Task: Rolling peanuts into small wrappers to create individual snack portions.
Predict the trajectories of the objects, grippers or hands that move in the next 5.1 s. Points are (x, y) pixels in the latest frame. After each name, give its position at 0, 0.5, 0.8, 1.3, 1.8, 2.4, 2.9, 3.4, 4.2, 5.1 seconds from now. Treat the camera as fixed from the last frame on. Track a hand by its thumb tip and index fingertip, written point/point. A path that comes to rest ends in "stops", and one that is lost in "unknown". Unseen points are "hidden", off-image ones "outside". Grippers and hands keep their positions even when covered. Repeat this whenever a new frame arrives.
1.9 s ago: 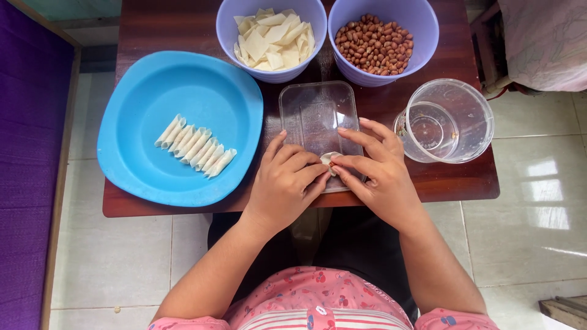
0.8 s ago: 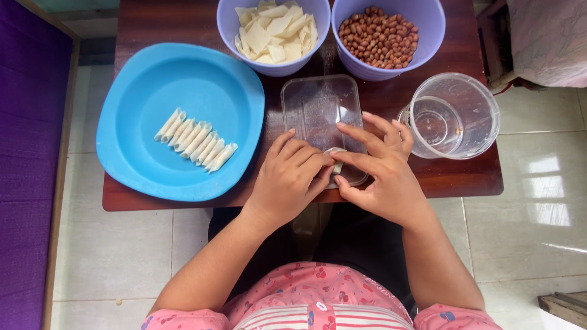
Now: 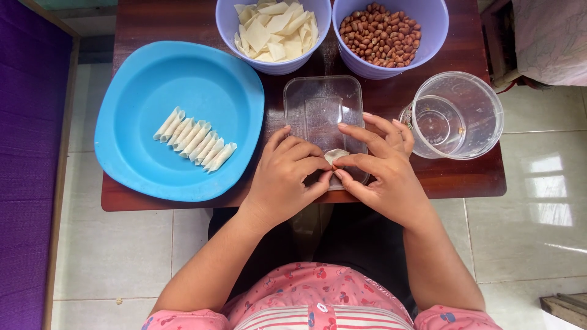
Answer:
left hand: (329, 171)/(327, 170) (329, 170)/(327, 170) (327, 166)/(339, 140) (328, 163)/(324, 161) (327, 163)/(325, 162) (331, 168)/(326, 167) (332, 167)/(327, 165) (329, 171)/(331, 161) (328, 167)/(332, 165) (329, 166)/(335, 118)
right hand: (338, 171)/(336, 163) (336, 170)/(336, 164) (339, 166)/(340, 161) (340, 162)/(338, 156) (345, 157)/(345, 150) (336, 164)/(336, 160) (337, 173)/(331, 162) (334, 169)/(332, 164) (336, 166)/(333, 163) (338, 167)/(337, 164)

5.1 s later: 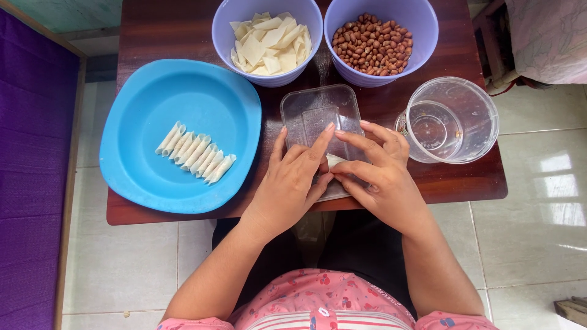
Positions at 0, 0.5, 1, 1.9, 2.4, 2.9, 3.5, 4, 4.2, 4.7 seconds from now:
left hand: (326, 174)/(330, 127) (324, 178)/(331, 130) (327, 175)/(327, 171) (329, 175)/(324, 166) stops

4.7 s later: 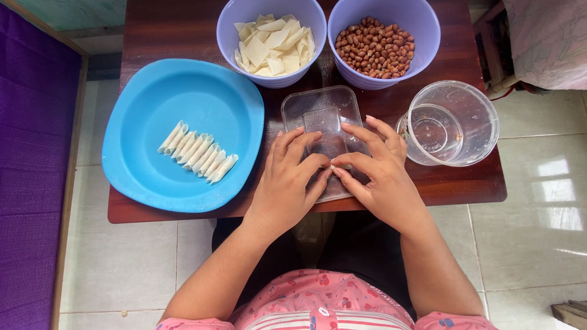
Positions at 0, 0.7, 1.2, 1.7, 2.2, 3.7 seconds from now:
left hand: (328, 172)/(324, 167) (328, 173)/(324, 167) (330, 173)/(326, 165) (330, 173)/(325, 171) (333, 174)/(335, 149) (333, 176)/(335, 171)

